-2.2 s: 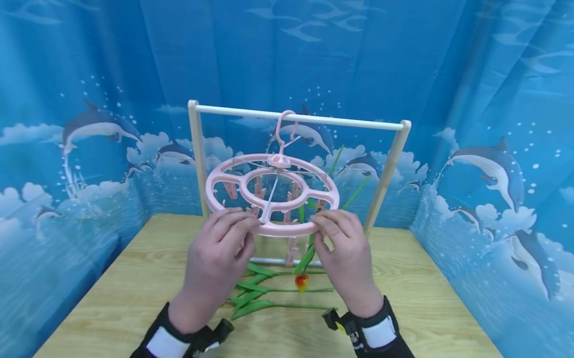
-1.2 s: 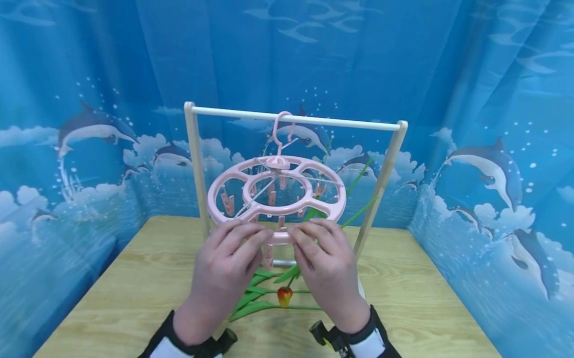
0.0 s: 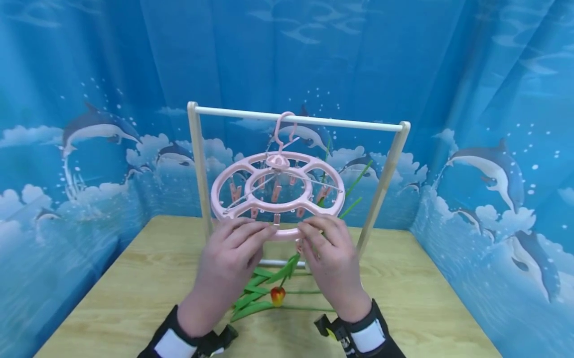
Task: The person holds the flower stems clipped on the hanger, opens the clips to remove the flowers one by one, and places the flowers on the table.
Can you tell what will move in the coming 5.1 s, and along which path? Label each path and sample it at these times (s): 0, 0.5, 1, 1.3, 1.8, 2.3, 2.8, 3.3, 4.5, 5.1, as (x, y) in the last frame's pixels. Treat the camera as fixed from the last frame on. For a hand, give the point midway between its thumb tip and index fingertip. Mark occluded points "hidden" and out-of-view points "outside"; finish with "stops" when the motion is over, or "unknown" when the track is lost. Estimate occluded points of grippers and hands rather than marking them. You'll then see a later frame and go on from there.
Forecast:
red-orange artificial tulip: (292, 264) (283, 265) (277, 266) (273, 264) (269, 261) (262, 261) (256, 261) (261, 258) (255, 249) (249, 251)
left hand: (268, 236) (269, 236) (262, 234) (259, 233) (256, 228) (264, 232) (257, 227) (259, 251) (258, 255) (253, 257)
right hand: (298, 232) (295, 232) (304, 228) (308, 223) (317, 218) (311, 222) (313, 220) (317, 219) stops

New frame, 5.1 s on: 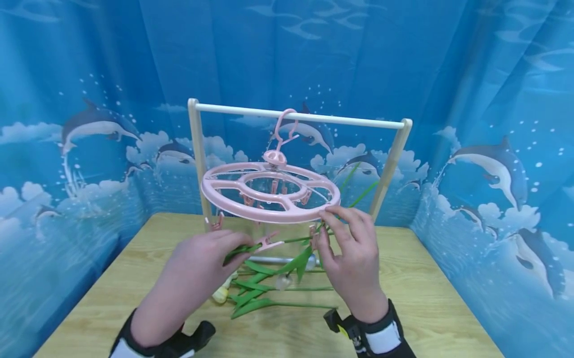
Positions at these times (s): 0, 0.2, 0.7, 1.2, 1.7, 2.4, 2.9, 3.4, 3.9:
red-orange artificial tulip: (249, 249) (252, 248) (263, 245) (271, 249) (278, 246) stops
left hand: (253, 255) (257, 251) (263, 249) (272, 255) stops
right hand: (319, 220) (311, 226) (299, 235) (297, 233) (299, 241) (304, 249) (315, 243) (299, 239) (302, 236)

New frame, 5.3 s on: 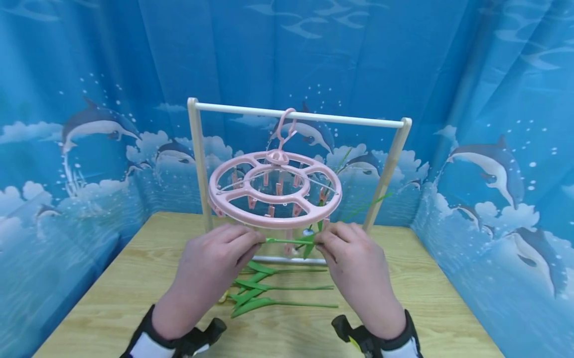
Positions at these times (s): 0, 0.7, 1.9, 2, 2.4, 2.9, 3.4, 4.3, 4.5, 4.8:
red-orange artificial tulip: (272, 241) (272, 245) (272, 253) (272, 254) (272, 258) (272, 260) (272, 262) (271, 271) stops
left hand: (262, 247) (263, 252) (264, 258) (265, 259) (263, 263) (262, 263) (263, 264) (264, 273) stops
right hand: (314, 246) (313, 251) (308, 262) (308, 263) (307, 265) (305, 267) (304, 270) (302, 275) stops

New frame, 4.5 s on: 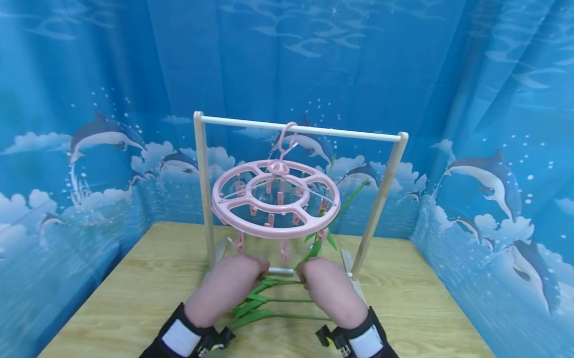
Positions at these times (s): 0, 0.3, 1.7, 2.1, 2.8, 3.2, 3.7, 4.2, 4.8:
red-orange artificial tulip: (272, 281) (272, 283) (272, 287) (272, 291) (273, 296) (273, 299) stops
left hand: (264, 280) (263, 282) (261, 289) (260, 294) (261, 299) (261, 301) (260, 306) stops
right hand: (302, 284) (301, 286) (298, 291) (300, 291) (301, 293) (298, 296) (299, 299) stops

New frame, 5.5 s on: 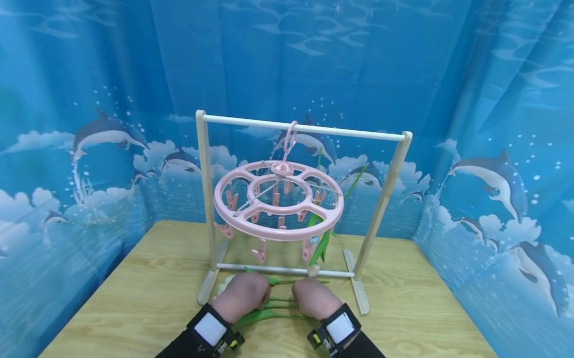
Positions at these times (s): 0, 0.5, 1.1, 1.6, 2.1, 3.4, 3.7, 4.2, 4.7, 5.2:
left hand: (257, 305) (260, 307) (288, 302) (272, 249) (254, 228) (260, 234) (268, 239) (257, 232) (265, 236) (256, 231)
right hand: (298, 305) (299, 305) (288, 292) (306, 246) (305, 239) (309, 237) (297, 242) (310, 238) (308, 239) (317, 238)

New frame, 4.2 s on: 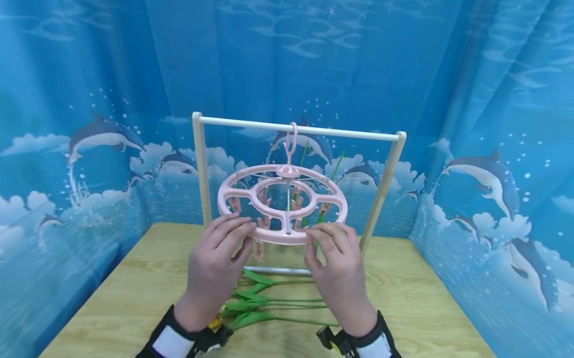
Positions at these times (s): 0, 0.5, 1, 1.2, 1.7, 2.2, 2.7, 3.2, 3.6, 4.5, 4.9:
left hand: (254, 232) (262, 236) (253, 231) (254, 232) (265, 237) (253, 229) (266, 239) (257, 233) (264, 237) (258, 233) (266, 239)

